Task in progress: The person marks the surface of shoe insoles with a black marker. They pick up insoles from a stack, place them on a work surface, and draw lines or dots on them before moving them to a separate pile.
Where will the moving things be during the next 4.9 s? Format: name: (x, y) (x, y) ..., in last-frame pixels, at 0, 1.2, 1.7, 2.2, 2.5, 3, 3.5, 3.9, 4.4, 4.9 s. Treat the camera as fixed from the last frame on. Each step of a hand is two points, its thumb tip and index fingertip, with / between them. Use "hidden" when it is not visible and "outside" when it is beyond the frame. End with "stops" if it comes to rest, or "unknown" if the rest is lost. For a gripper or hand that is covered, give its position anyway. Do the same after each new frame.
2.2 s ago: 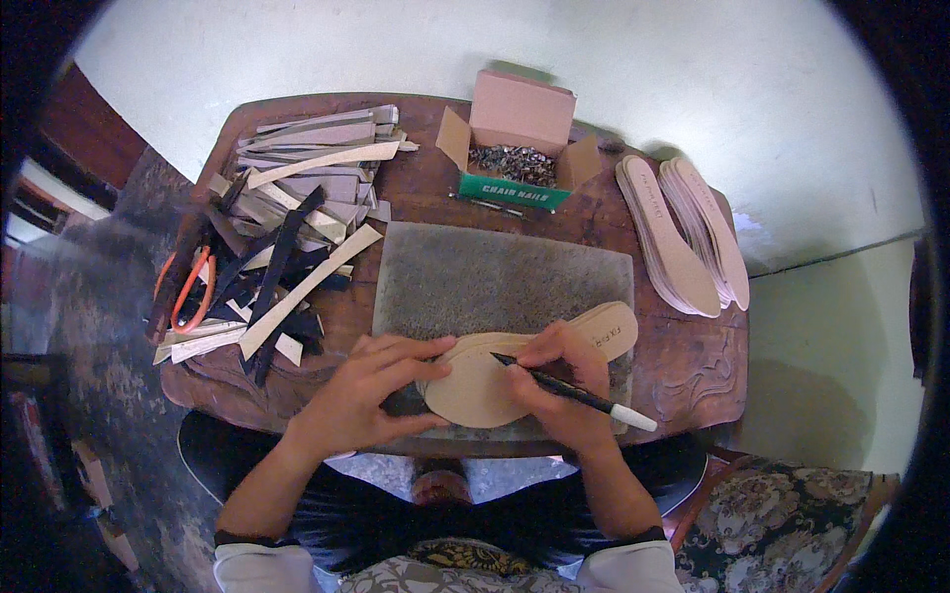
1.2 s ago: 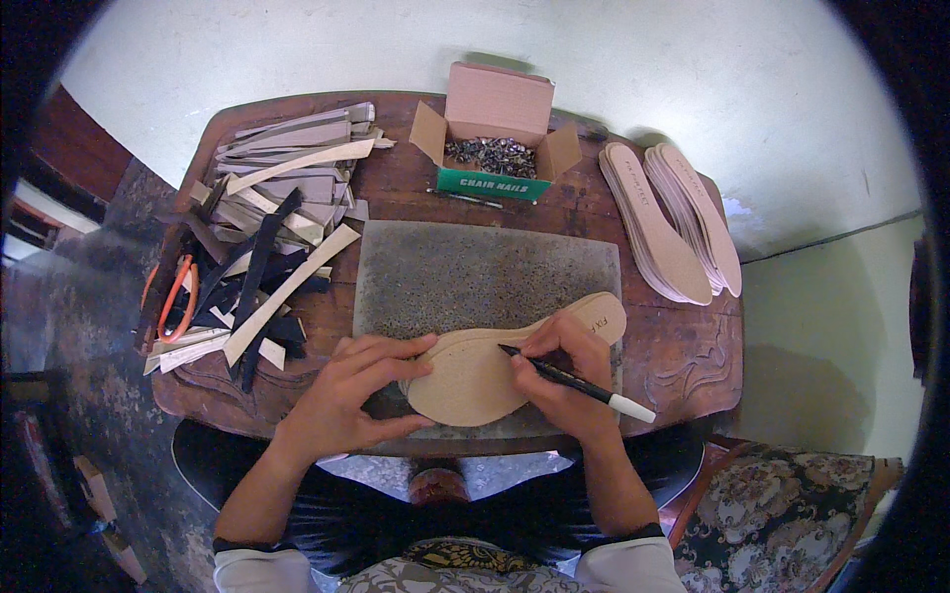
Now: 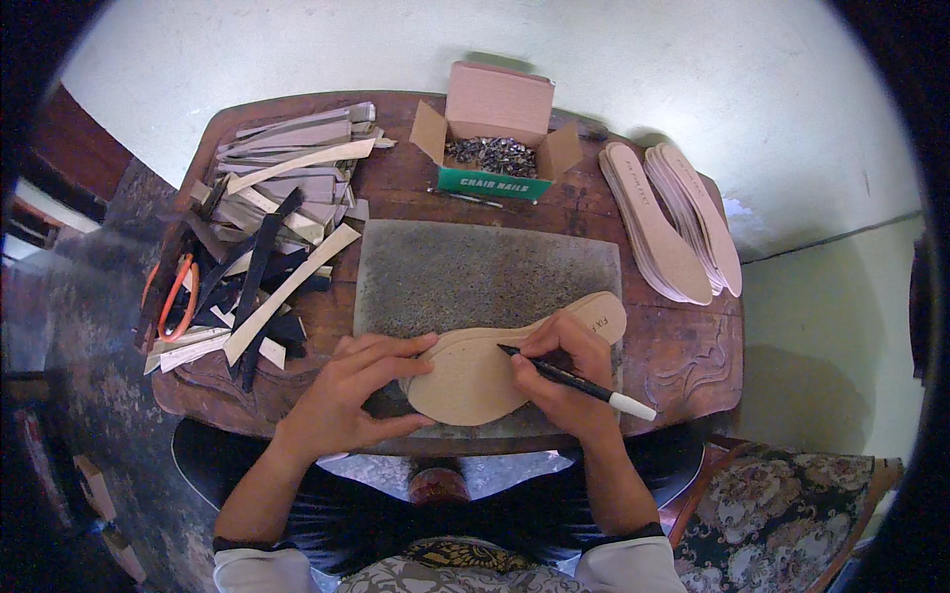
black marker with white cap: (577, 382) (584, 382) (584, 382) (585, 381) (591, 381) (596, 385) (550, 387) (552, 380) (556, 374) (562, 373)
left hand: (420, 423)/(426, 369) (417, 430)/(423, 371) (418, 430)/(424, 371) (417, 429)/(423, 371) (418, 428)/(424, 369) (418, 424)/(431, 354) (421, 423)/(434, 347) (412, 414)/(431, 348) (413, 410)/(431, 353) (419, 410)/(432, 357)
right hand: (517, 360)/(535, 353) (526, 359)/(544, 353) (526, 359)/(544, 353) (527, 358)/(544, 353) (529, 360)/(545, 355) (541, 357)/(552, 347) (501, 423)/(501, 340) (502, 426)/(506, 334) (505, 425)/(514, 330) (511, 423)/(519, 332)

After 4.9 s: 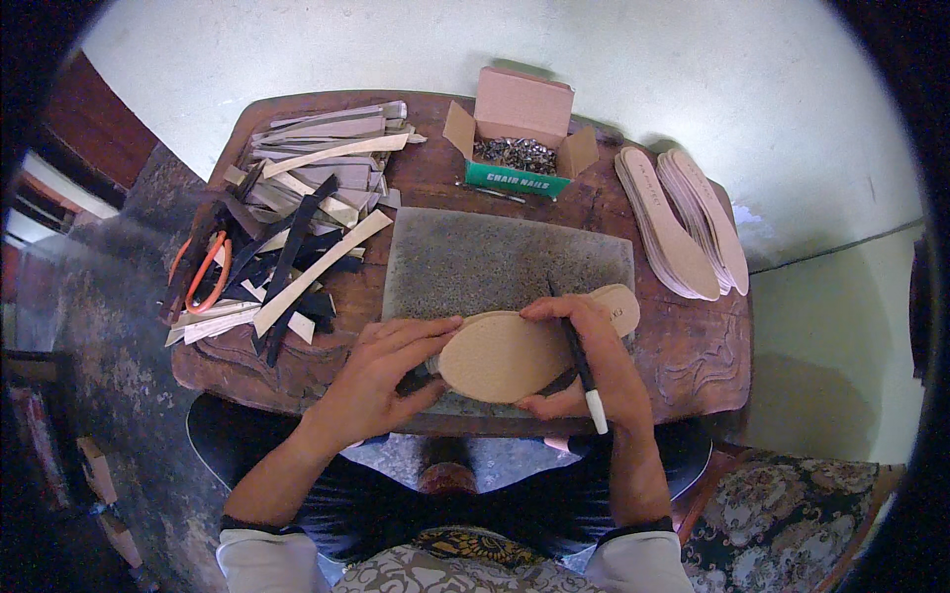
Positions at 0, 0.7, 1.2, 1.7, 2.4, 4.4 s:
black marker with white cap: (579, 356) (580, 350) (564, 409) (572, 413) (573, 415) (588, 406)
right hand: (529, 404)/(539, 315) (531, 384)/(543, 300) (521, 396)/(528, 378) (512, 405)/(530, 394) (512, 405)/(530, 396) (527, 400)/(545, 390)

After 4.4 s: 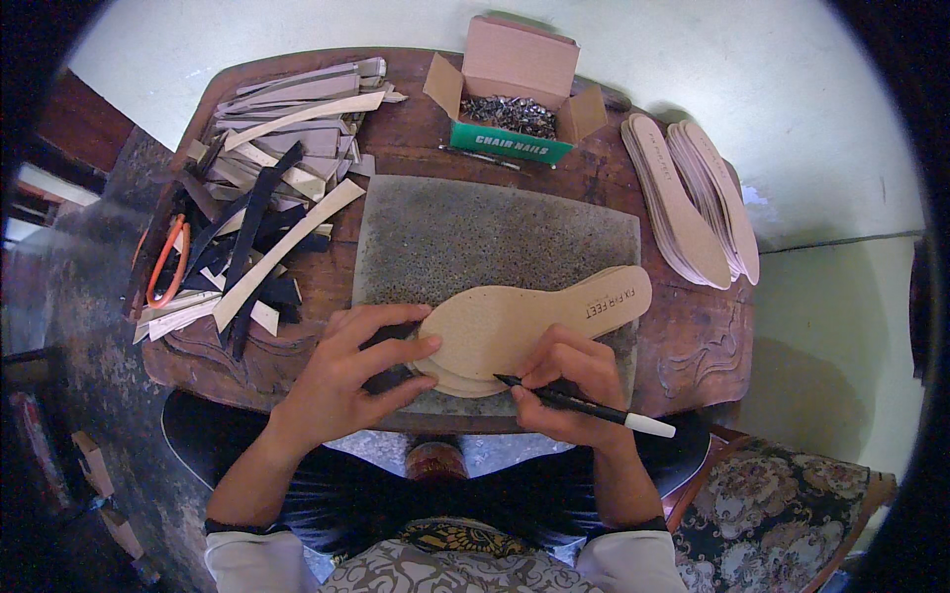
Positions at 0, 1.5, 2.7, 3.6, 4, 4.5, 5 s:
black marker with white cap: (585, 405) (625, 374) (614, 389) (615, 387) (615, 386) (623, 381) (627, 382)
right hand: (518, 395)/(538, 385) (558, 356)/(580, 350) (549, 379)/(570, 369) (551, 379)/(571, 368) (552, 376)/(571, 368) (557, 374)/(577, 363) (563, 371)/(582, 362)

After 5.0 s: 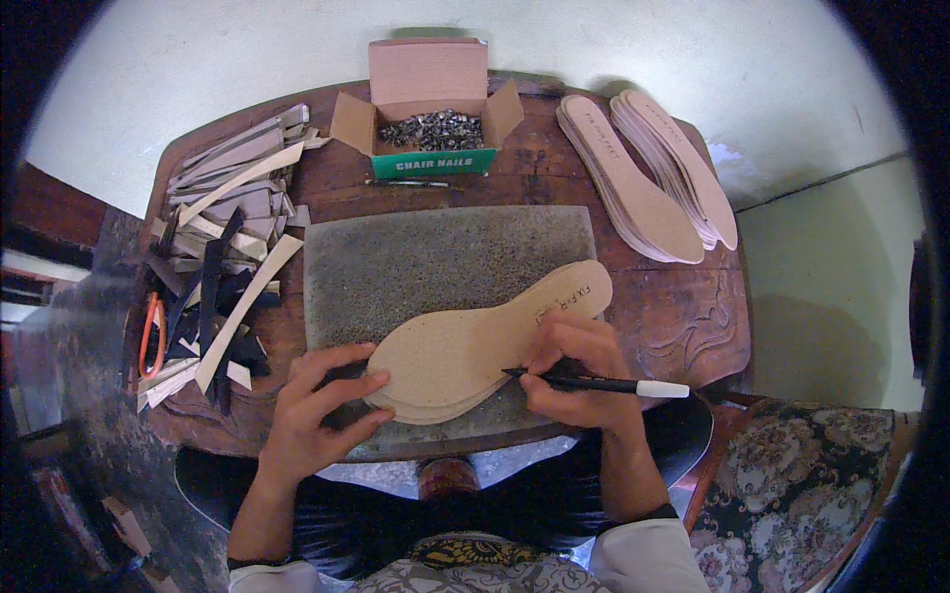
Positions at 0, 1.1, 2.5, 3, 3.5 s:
black marker with white cap: (595, 384) (594, 382) (583, 363) (630, 373) (643, 403)
tan insole with printed lettering: (491, 341) (492, 341) (492, 345) (464, 335) (518, 348)
left hand: (383, 421)/(381, 380) (385, 420)/(381, 378) (381, 400)/(371, 344) (393, 426)/(397, 389) (481, 311)/(481, 260)
right hand: (526, 382)/(543, 371) (527, 381)/(544, 370) (534, 375)/(526, 310) (548, 355)/(578, 278) (580, 387)/(597, 339)

